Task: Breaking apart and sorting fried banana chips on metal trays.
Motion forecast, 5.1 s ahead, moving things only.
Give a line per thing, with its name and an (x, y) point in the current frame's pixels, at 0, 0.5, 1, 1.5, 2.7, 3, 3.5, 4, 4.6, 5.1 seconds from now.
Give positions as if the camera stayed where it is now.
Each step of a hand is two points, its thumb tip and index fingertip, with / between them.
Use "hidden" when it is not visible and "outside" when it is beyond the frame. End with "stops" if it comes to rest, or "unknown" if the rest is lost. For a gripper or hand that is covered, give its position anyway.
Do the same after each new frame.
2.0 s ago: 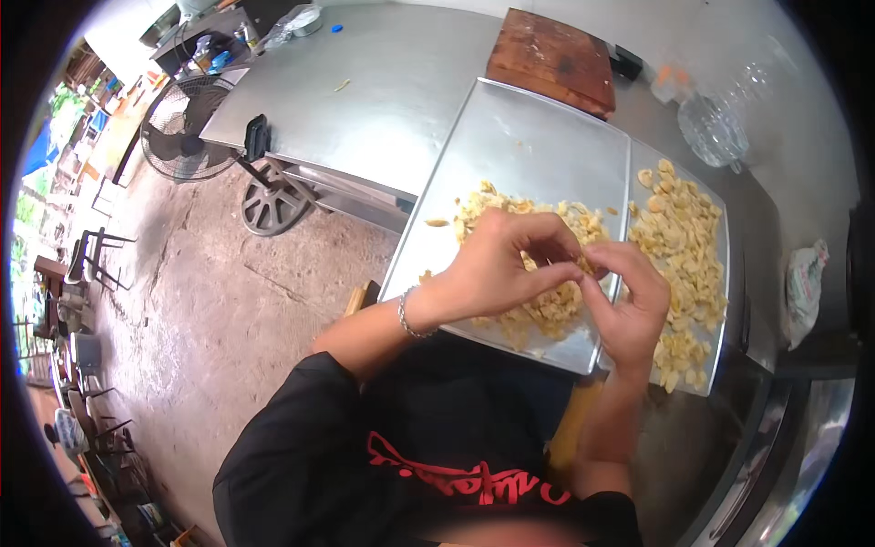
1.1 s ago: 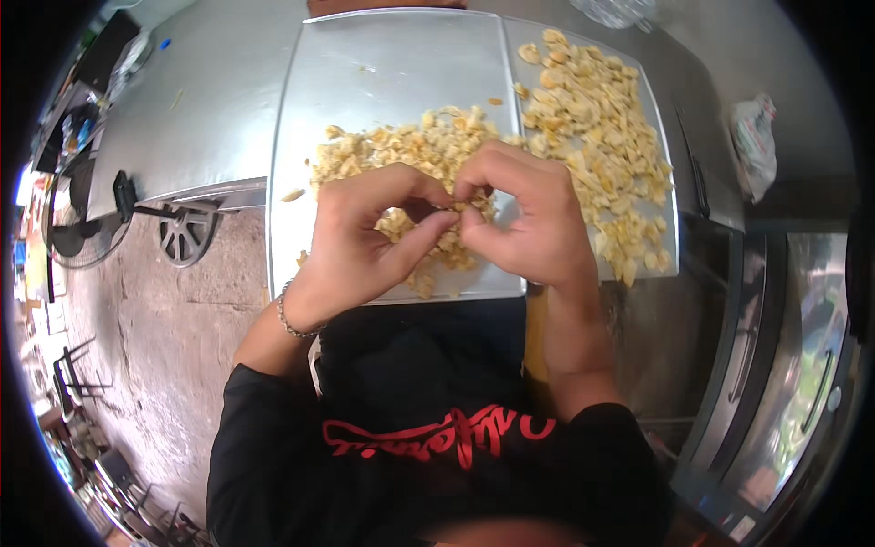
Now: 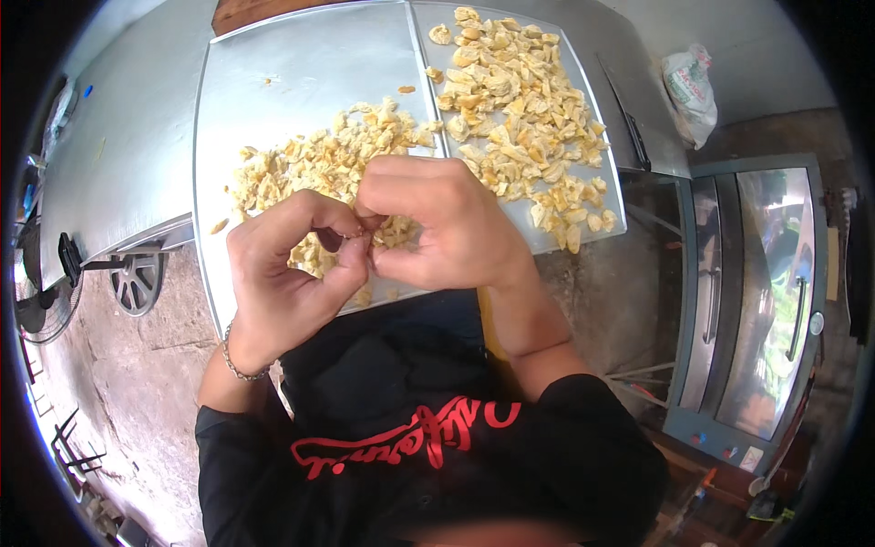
yellow fried banana chip: (368, 235) (357, 246) (353, 248) (369, 238) (364, 190) hidden hidden hidden hidden hidden
yellow fried banana chip: hidden hidden hidden hidden hidden hidden hidden hidden (507, 127) (331, 214)
left hand: (354, 234)/(347, 230) (347, 244)/(337, 245) (331, 234)/(320, 234) (317, 218)/(319, 206) (298, 195)/(298, 178) (310, 203)/(310, 185) (325, 219)/(310, 179) (327, 226)/(317, 185) (323, 225)/(315, 181) (319, 227)/(317, 191)
right hand: (376, 245)/(377, 222) (374, 263)/(368, 245) (360, 258)/(367, 247) (372, 237)/(373, 214) (381, 194)/(390, 173) (402, 186)/(383, 160) (517, 146)/(523, 115) (510, 154)/(517, 130) (513, 135)/(510, 120) (357, 225)/(335, 203)

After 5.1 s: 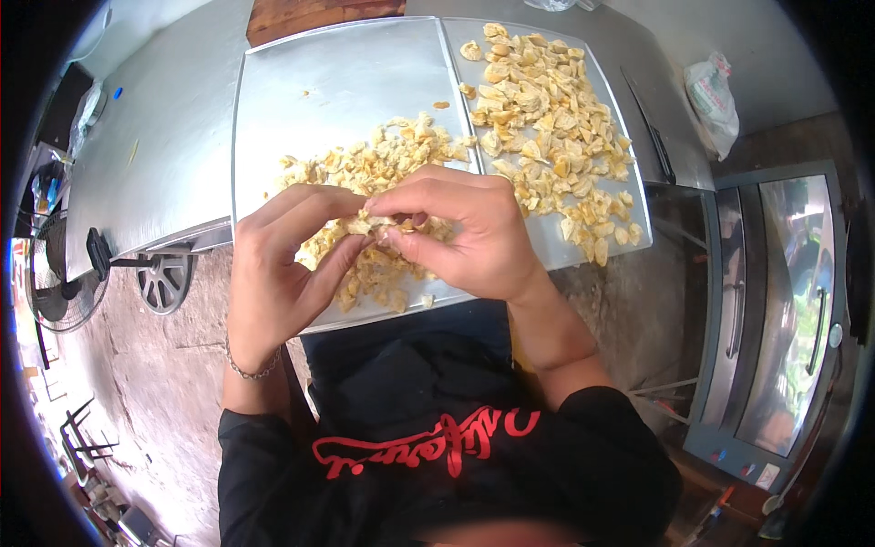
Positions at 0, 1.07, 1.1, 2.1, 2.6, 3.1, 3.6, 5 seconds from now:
left hand: (356, 236)/(354, 203) (359, 234)/(351, 216) (358, 234)/(351, 218) (349, 229)/(350, 210) (352, 242)/(349, 228) (344, 244)/(339, 232) (346, 223)/(340, 207) (349, 232)/(337, 225)
right hand: (393, 236)/(372, 214) (393, 229)/(372, 207) (394, 230)/(374, 208) (385, 226)/(373, 198) (375, 242)/(376, 217) (384, 243)/(374, 218) (387, 230)/(370, 201) (397, 232)/(380, 215)

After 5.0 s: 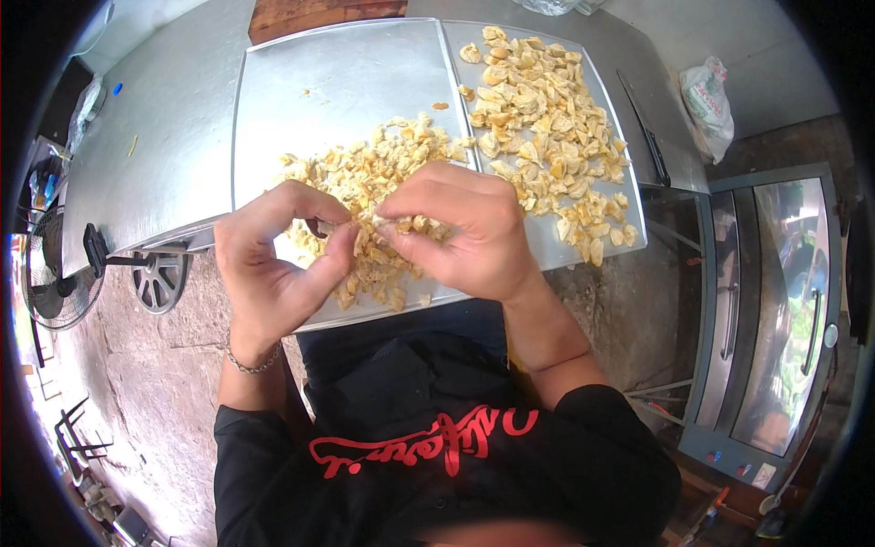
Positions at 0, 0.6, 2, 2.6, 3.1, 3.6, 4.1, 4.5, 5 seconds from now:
yellow fried banana chip: (372, 222) (400, 195) hidden hidden hidden hidden hidden hidden hidden
pale yellow fried banana chip clump: hidden hidden hidden (525, 162) (524, 163) (528, 158) (410, 197) (390, 210) (368, 209)
left hand: (352, 228)/(341, 221) (350, 216)/(347, 201) (361, 213)/(337, 197) stops
right hand: (400, 230)/(383, 212) (414, 206)/(414, 186) (538, 150)/(549, 118) (537, 171)/(537, 161) (534, 169)/(531, 153) (541, 161)/(534, 150) (437, 201)/(426, 186) (407, 214)/(401, 198) (388, 247)/(373, 188)

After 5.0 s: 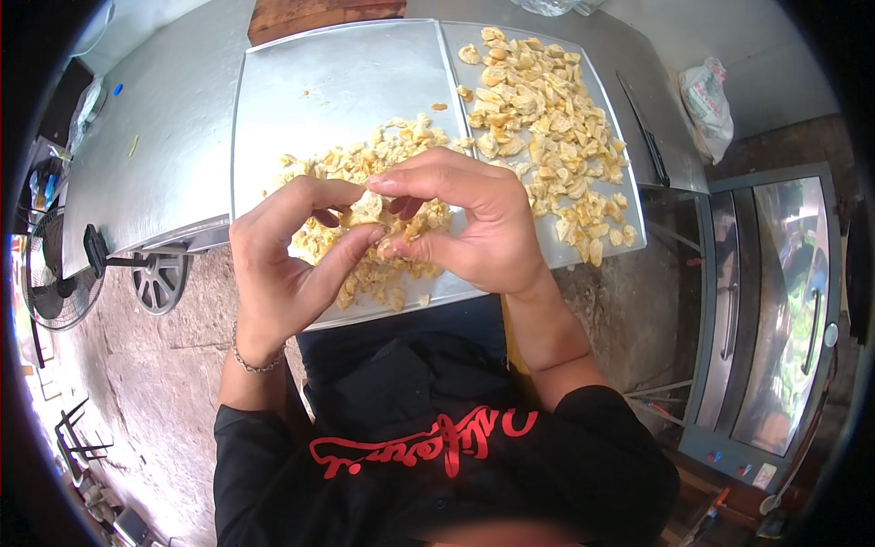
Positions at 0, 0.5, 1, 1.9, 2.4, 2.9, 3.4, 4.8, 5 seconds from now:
pale yellow fried banana chip clump: (366, 209) (373, 217) (371, 221) (366, 216) (372, 224) (376, 228) (366, 233) (387, 222) (400, 194)
left hand: (368, 227)/(356, 195) (387, 249)/(369, 207) (366, 236)/(355, 213) (373, 233)/(362, 198) (373, 236)/(359, 217) (370, 250)/(366, 226) (371, 247)/(361, 221) (373, 241)/(358, 222) (371, 237)/(354, 221)
right hand: (386, 248)/(372, 189) (398, 231)/(386, 206) (397, 233)/(388, 206) (396, 239)/(384, 208) (404, 241)/(401, 225) (415, 228)/(410, 214) (404, 238)/(399, 227) (407, 226)/(396, 205) (420, 210)/(408, 184)

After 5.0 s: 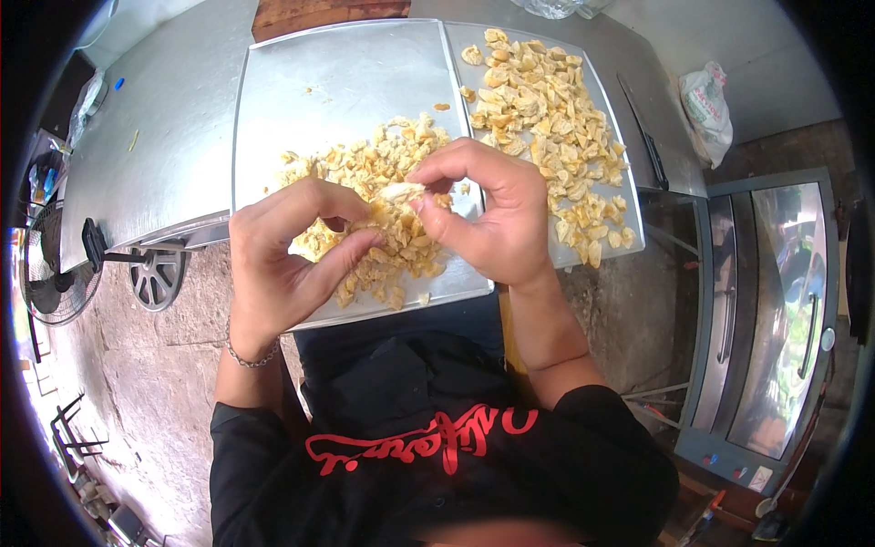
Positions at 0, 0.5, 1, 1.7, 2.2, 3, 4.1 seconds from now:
pale yellow fried banana chip clump: (402, 193) (381, 223) (382, 225) (384, 220) (382, 227) (406, 194) (382, 219)
left hand: (373, 235)/(355, 218) (382, 242)/(358, 213) (356, 239)/(356, 223) (370, 233)/(352, 224) (372, 240)/(358, 225) (360, 229)/(349, 220) (345, 229)/(335, 228)
right hand: (421, 209)/(410, 182) (402, 235)/(384, 200) (413, 235)/(402, 211) (405, 230)/(395, 212) (400, 239)/(388, 211) (419, 222)/(408, 190) (398, 234)/(386, 212)

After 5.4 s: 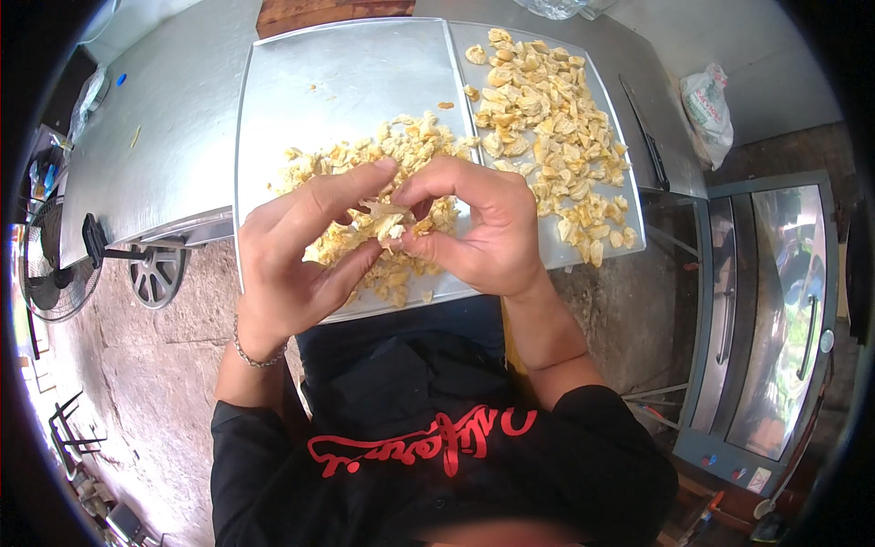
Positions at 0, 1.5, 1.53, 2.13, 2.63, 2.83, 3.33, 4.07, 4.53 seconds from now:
pale yellow fried banana chip clump: (391, 224) (381, 229) (380, 230) (384, 233) (392, 229) (381, 235) (402, 216) (386, 208) (366, 201)
left hand: (374, 233)/(382, 186) (359, 242)/(360, 225) (357, 241)/(357, 223) (362, 242)/(367, 224) (362, 267)/(359, 255) (361, 245)/(363, 232) (351, 246)/(350, 234) (370, 223)/(362, 210) (363, 213)/(350, 204)
right hand: (396, 243)/(401, 206) (396, 242)/(398, 227) (397, 241)/(400, 227) (396, 247)/(393, 227) (401, 242)/(396, 219) (392, 252)/(384, 219) (405, 224)/(401, 205) (404, 218)/(400, 195) (418, 192)/(399, 178)

